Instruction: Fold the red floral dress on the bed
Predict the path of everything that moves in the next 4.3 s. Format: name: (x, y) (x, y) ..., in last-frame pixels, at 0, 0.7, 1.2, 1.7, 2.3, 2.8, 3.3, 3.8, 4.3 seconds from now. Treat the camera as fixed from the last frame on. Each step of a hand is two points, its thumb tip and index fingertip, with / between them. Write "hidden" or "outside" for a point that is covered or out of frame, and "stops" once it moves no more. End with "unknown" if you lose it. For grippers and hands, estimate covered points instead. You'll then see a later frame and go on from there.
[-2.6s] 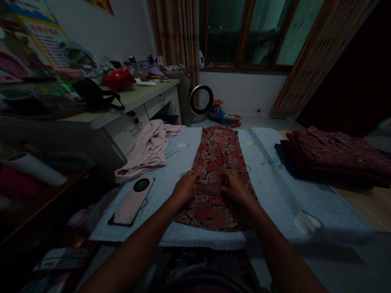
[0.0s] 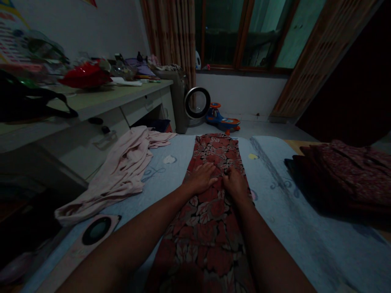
left hand: (217, 179)/(216, 168) (212, 181)/(213, 170) (211, 197)/(214, 184) (215, 203)/(213, 185) (222, 212)/(213, 185) (223, 216)/(216, 186) unknown
right hand: (227, 176)/(226, 173) (226, 178)/(223, 174) (220, 188)/(216, 179) (217, 196)/(219, 181) (217, 196)/(225, 181) (226, 192)/(234, 180) (217, 197)/(218, 182) (223, 193)/(229, 180) (232, 189)/(237, 175)

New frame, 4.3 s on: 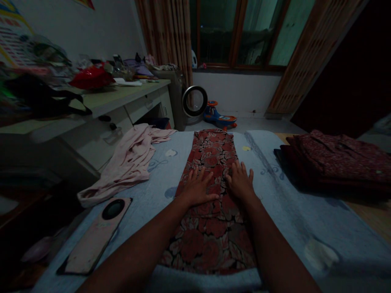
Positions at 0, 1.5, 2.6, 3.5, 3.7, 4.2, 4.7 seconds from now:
left hand: (219, 198)/(213, 173) (219, 198)/(213, 173) (216, 188)/(211, 170) (192, 171)/(190, 162) (201, 180)/(204, 171) (211, 191)/(209, 176) (211, 189)/(207, 174)
right hand: (227, 175)/(231, 164) (219, 179)/(227, 169) (216, 187)/(217, 175) unknown

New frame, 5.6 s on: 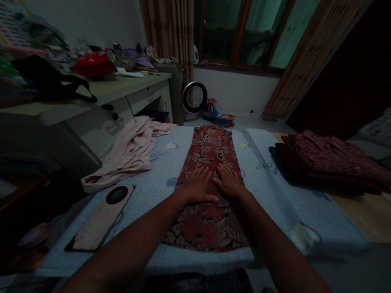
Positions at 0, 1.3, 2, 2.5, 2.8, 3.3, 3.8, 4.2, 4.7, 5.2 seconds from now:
left hand: (219, 202)/(213, 173) (213, 186)/(215, 174) (216, 198)/(213, 179) stops
right hand: (214, 179)/(216, 167) (222, 181)/(219, 172) (218, 188)/(217, 175) (232, 184)/(232, 173) (221, 184)/(215, 174) (220, 187)/(218, 175) (218, 188)/(213, 176) (219, 188)/(217, 176) (221, 187)/(225, 175) (231, 183)/(236, 174)

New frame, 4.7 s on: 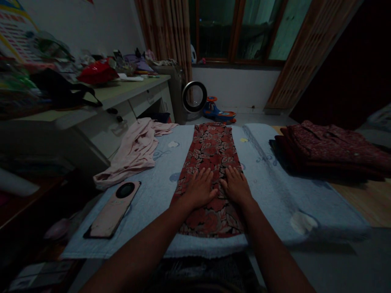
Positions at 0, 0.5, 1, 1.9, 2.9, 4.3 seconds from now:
right hand: (221, 180)/(225, 169) (231, 176)/(237, 167) (220, 180)/(214, 170) (224, 178)/(225, 168) (219, 180)/(222, 170) (219, 181)/(219, 170)

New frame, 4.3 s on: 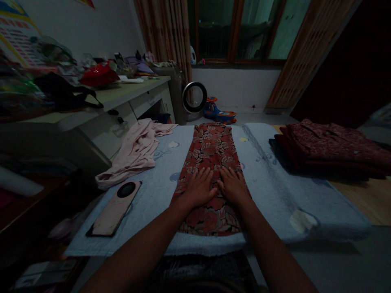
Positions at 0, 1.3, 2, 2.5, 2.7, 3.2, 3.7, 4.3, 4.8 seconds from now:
left hand: (217, 189)/(213, 172) (216, 188)/(213, 173) (213, 186)/(213, 172) (211, 184)/(209, 171) (210, 184)/(206, 170) (201, 178)/(197, 167) (206, 175)/(208, 168) (208, 180)/(208, 169) (203, 177)/(201, 167)

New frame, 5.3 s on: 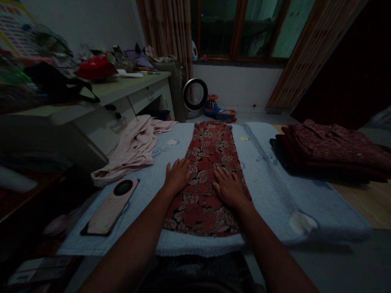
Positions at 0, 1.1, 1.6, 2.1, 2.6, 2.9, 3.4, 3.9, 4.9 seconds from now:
left hand: (190, 171)/(190, 161) (193, 173)/(198, 173) (196, 180)/(197, 181) (191, 170)/(195, 168) (192, 175)/(197, 170) (187, 169)/(192, 164) (207, 179)/(209, 169) (198, 177)/(199, 166) (190, 174)/(192, 174)

